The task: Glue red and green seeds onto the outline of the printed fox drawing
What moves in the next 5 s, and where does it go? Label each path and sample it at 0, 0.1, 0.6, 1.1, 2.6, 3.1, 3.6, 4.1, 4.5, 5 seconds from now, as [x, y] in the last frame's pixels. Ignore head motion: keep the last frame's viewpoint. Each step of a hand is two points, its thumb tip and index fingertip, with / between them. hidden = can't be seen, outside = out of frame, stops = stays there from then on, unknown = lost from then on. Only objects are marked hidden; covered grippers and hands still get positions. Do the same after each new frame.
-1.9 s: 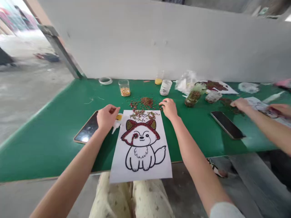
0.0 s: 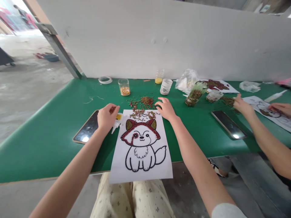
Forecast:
right hand: [158, 107]/[155, 106] [158, 107]/[155, 106] [158, 107]/[155, 107] [157, 106]/[154, 107] [136, 134]/[137, 135] [136, 134]/[136, 136] stops

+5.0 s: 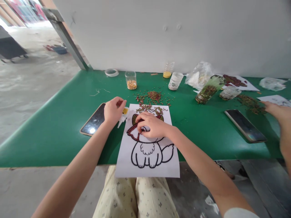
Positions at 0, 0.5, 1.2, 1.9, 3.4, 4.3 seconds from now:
left hand: [125, 102]/[124, 105] [126, 102]/[124, 105] [125, 102]/[124, 105] [125, 101]/[124, 105] [116, 97]/[116, 101] [109, 107]/[112, 112]
right hand: [142, 132]/[141, 134] [143, 131]/[141, 134] [142, 131]/[141, 133] [144, 132]/[141, 135] [172, 98]/[171, 100] [177, 106]/[175, 105]

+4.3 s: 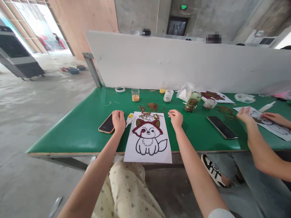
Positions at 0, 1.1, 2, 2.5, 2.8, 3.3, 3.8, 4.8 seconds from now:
left hand: [121, 111]/[123, 115] [129, 109]/[131, 112] [136, 116]/[134, 113] [134, 113]/[131, 110] [133, 113]/[131, 109] [133, 114]/[132, 110] [134, 112]/[130, 110] [136, 116]/[136, 113]
right hand: [169, 112]/[168, 112] [170, 111]/[168, 108] [161, 109]/[158, 108] [162, 110]/[155, 110] [162, 110]/[156, 109] [164, 109]/[158, 110] [161, 110]/[156, 110] [151, 110]/[150, 108]

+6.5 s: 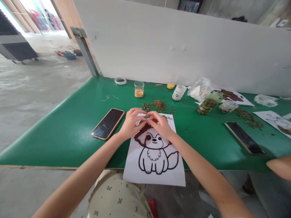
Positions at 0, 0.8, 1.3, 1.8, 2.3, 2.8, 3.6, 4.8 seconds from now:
left hand: [147, 121]/[147, 123] [144, 120]/[146, 122] [147, 120]/[148, 122] [146, 121]/[147, 124] [145, 121]/[146, 124] [133, 113]/[133, 120] [148, 121]/[148, 120] [149, 123]/[146, 122]
right hand: [148, 120]/[146, 117] [148, 121]/[146, 116] [148, 120]/[146, 117] [147, 121]/[145, 119] [145, 121]/[143, 121] [149, 120]/[147, 122] [149, 118]/[152, 112] [147, 122]/[150, 115]

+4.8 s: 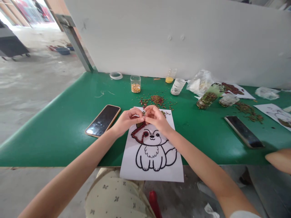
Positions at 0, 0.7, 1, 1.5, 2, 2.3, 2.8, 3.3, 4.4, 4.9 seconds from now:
left hand: [145, 119]/[142, 119] [144, 119]/[142, 120] [144, 116]/[144, 120] [145, 119]/[143, 119] [144, 119]/[143, 121] [143, 117]/[143, 120] [142, 114]/[145, 114] [143, 115]/[149, 114] [134, 107]/[143, 104] [135, 108]/[144, 105]
right hand: [143, 118]/[146, 111] [143, 120]/[141, 111] [143, 118]/[142, 110] [144, 119]/[147, 108] [142, 120]/[144, 110] [143, 119]/[144, 110] [148, 115]/[146, 114] [150, 113]/[149, 116] stops

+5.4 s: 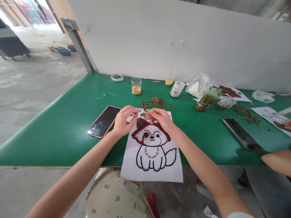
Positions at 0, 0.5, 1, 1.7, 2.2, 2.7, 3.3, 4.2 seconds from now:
left hand: [139, 115]/[143, 111] [145, 121]/[147, 116] [143, 123]/[146, 123] [144, 123]/[144, 126] [140, 125]/[140, 128] [142, 120]/[143, 123] [144, 119]/[144, 119] [141, 120]/[141, 122]
right hand: [150, 112]/[147, 115] [146, 120]/[149, 120] [146, 123]/[150, 124] [145, 123]/[147, 124] [145, 124]/[145, 126] [146, 121]/[149, 120] [147, 117]/[151, 121] [145, 120]/[145, 121]

